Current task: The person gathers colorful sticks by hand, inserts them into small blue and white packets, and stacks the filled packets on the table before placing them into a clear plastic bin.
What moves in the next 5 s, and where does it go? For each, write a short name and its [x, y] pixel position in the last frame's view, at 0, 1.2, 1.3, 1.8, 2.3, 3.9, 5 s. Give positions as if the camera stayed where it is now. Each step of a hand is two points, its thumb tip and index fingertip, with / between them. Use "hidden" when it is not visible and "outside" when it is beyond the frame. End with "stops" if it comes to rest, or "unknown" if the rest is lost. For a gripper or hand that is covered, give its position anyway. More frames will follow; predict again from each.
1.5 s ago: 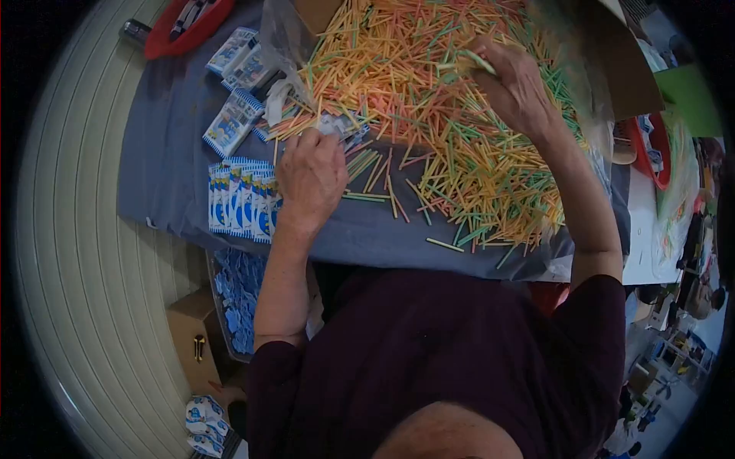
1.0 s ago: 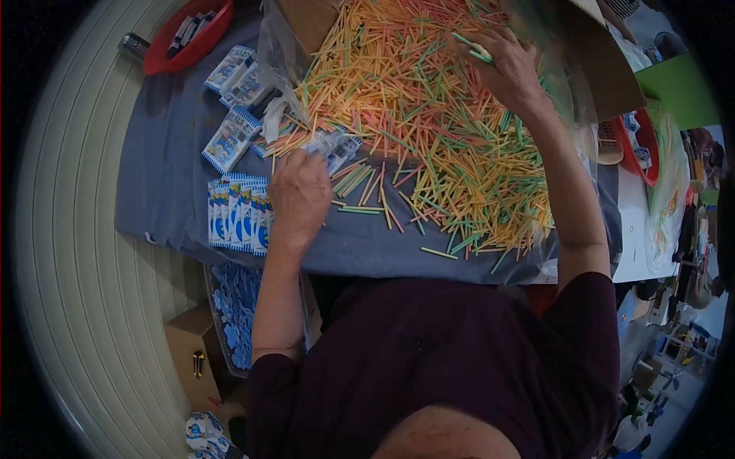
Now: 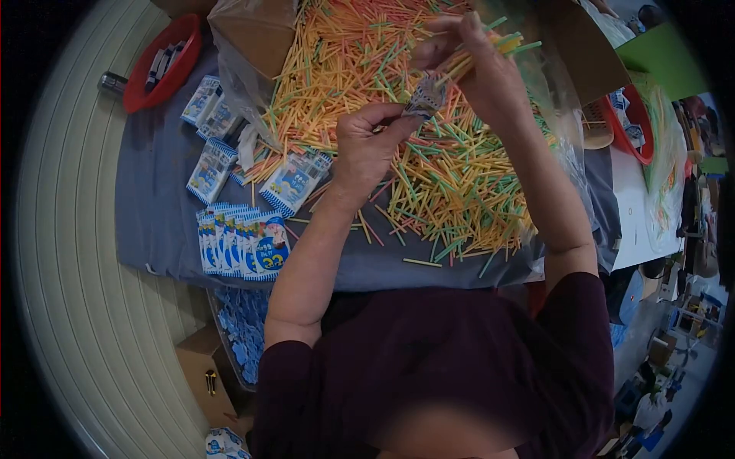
blue and white packet: [425, 98] [414, 82] [418, 97] [411, 88] [406, 118] [263, 245] [263, 245]
bunch of green and yellow sticks: [488, 52] [426, 62] [438, 56] [498, 34] hidden hidden hidden
left hand: [417, 122]/[414, 114] [415, 93]/[416, 87] [428, 102]/[428, 93] [427, 92]/[424, 77] [429, 111]/[426, 103] [305, 199]/[303, 200] [314, 174]/[311, 169]
right hand: [476, 16]/[424, 29] [425, 19]/[386, 44] [428, 21]/[384, 49] [493, 22]/[470, 53] [445, 134]/[447, 117] [388, 26]/[386, 15] [370, 16]/[380, 8]

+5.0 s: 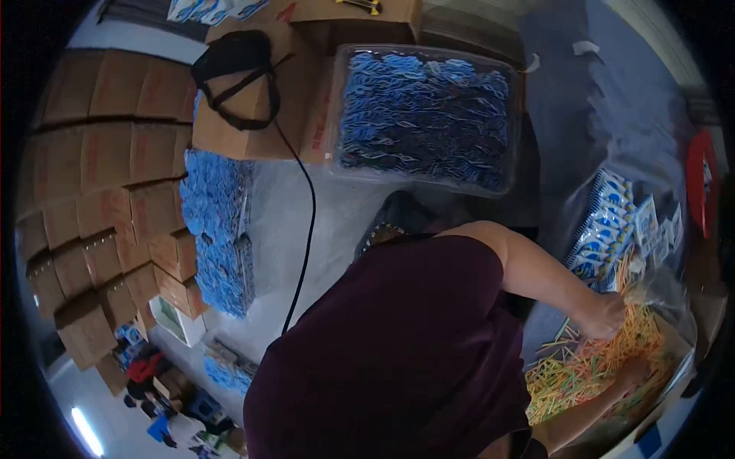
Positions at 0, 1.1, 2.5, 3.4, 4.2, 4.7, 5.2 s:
bunch of orange and yellow sticks: hidden [638, 409] [606, 438] [611, 411] [609, 387] hidden hidden
left hand: [600, 327]/[601, 319] [598, 322]/[597, 310] [596, 375]/[601, 371] [596, 383]/[599, 380] [601, 384]/[609, 383] [596, 377]/[603, 376] [591, 384]/[596, 383]
right hand: [635, 355]/[634, 359] [641, 379]/[646, 388] [618, 437]/[625, 409] [624, 401]/[626, 375] [619, 427]/[625, 412] [601, 413]/[614, 411] [599, 399]/[608, 396]

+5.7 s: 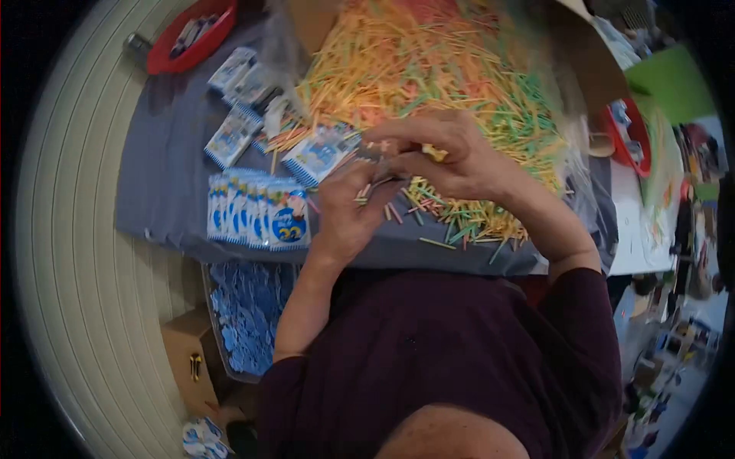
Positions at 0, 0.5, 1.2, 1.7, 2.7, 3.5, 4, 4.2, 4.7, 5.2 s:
blue and white packet: [379, 170] [411, 176] [321, 224] [296, 223] stops
blue and white packet: [319, 154] [319, 154] [319, 154] [319, 154] [332, 146] [331, 146] [354, 129] [409, 119] [426, 114] [430, 113]
bunch of green and orange sticks: hidden hidden hidden hidden [547, 67] [529, 72] [517, 79] [511, 73] [498, 106] [494, 83]
left hand: [397, 186]/[396, 171] [411, 195]/[411, 177] [320, 231]/[318, 221] [287, 221]/[274, 207] [331, 158]/[320, 151] [316, 159]/[318, 152] [343, 147]/[337, 143] [395, 133]/[389, 125] [437, 121]/[432, 116] [440, 124]/[440, 114]
right hand: [397, 165]/[374, 142] [424, 161]/[422, 146] [457, 191]/[443, 171] [557, 161]/[549, 134] [526, 58]/[511, 58] [531, 48]/[502, 53] [521, 51]/[477, 58] [518, 45]/[461, 55] [468, 95]/[437, 83] [470, 64]/[436, 93]

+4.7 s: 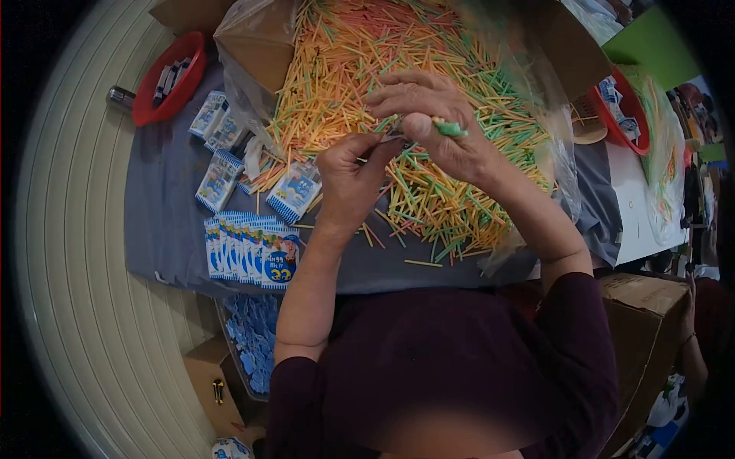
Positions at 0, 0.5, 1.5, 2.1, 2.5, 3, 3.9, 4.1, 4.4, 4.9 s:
blue and white packet: [393, 135] [405, 133] [368, 143] [369, 135] [323, 186] [260, 241] [275, 252] [268, 255] [259, 260] [243, 267]
blue and white packet: [295, 190] [295, 190] [295, 190] [295, 190] [295, 190] [295, 190] [295, 190] [295, 190] [319, 174] [324, 176]
bunch of green and orange sticks: [446, 127] [447, 96] hidden hidden hidden hidden hidden hidden hidden hidden
left hand: [396, 146]/[392, 141] [401, 148]/[401, 137] [369, 122]/[373, 105] [371, 147]/[370, 122] [348, 206]/[341, 181] [265, 255]/[247, 222] [279, 260]/[251, 239] [303, 227]/[291, 208] [319, 193]/[311, 185] [313, 191]/[311, 196]
right hand: [405, 126]/[380, 114] [412, 84]/[388, 119] [384, 111]/[368, 96] [392, 130]/[376, 114] [345, 189]/[336, 176] [458, 133]/[451, 117] [500, 174]/[489, 160] [495, 155]/[486, 144] [479, 126]/[481, 120] [474, 117]/[483, 111]

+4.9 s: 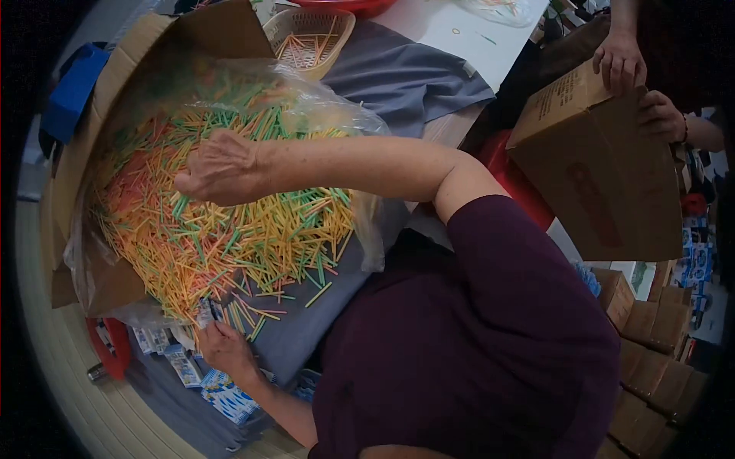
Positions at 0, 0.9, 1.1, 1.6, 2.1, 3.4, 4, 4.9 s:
bunch of mixed-color sticks: hidden hidden [166, 181] [198, 165] [169, 150] [490, 163] [500, 151] [528, 115]
red plastic stool: [513, 178] [513, 178] hidden hidden hidden [488, 199] [487, 195] [463, 207]
left hand: [215, 326]/[217, 330] [213, 323]/[209, 323] [209, 324]/[204, 320] [212, 328]/[206, 326] stops
right hand: [209, 186]/[205, 178] [202, 190]/[196, 185] [170, 193]/[165, 189] [187, 189]/[191, 168] [151, 180]/[163, 192] [479, 153]/[476, 166] [443, 161]/[439, 166] [506, 86]/[487, 87]

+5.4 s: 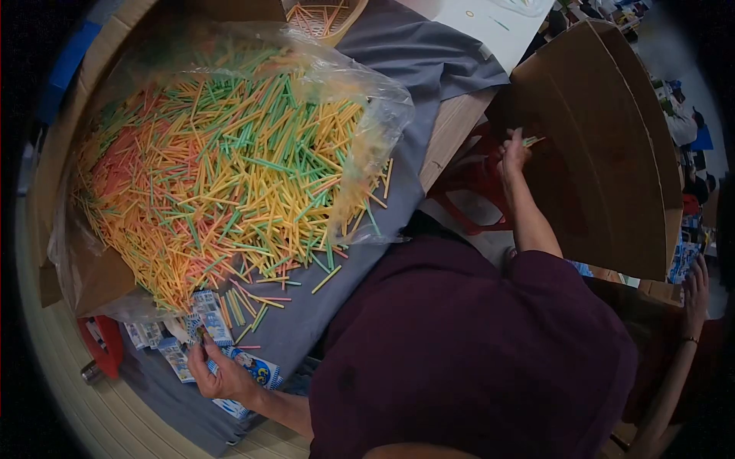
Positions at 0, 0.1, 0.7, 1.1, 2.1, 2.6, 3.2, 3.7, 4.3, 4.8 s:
blue and white packet: [197, 330] [198, 331] [220, 327] [215, 322] [229, 320] [239, 312] [185, 261] [165, 248] [141, 219] [149, 255]
bunch of mixed-color sticks: [529, 141] [518, 159] [498, 128] [178, 178] [149, 160] [122, 197] [148, 182] [132, 239] hidden hidden
left hand: [203, 342]/[198, 341] [205, 343]/[199, 341] [234, 333]/[223, 331] [230, 328]/[221, 324] [241, 326]/[236, 327] [244, 323]/[234, 321] [197, 278]/[191, 274] [177, 261]/[169, 253] [147, 233]/[146, 217] [164, 243]/[152, 235]
right hand: [518, 126]/[507, 133] [508, 142]/[499, 150] [458, 104]/[441, 90] [206, 162]/[191, 147] [181, 158]/[186, 151] [139, 192]/[136, 186] [114, 187]/[130, 219] [111, 266]/[138, 268] [104, 218]/[105, 205] [130, 240]/[117, 240]

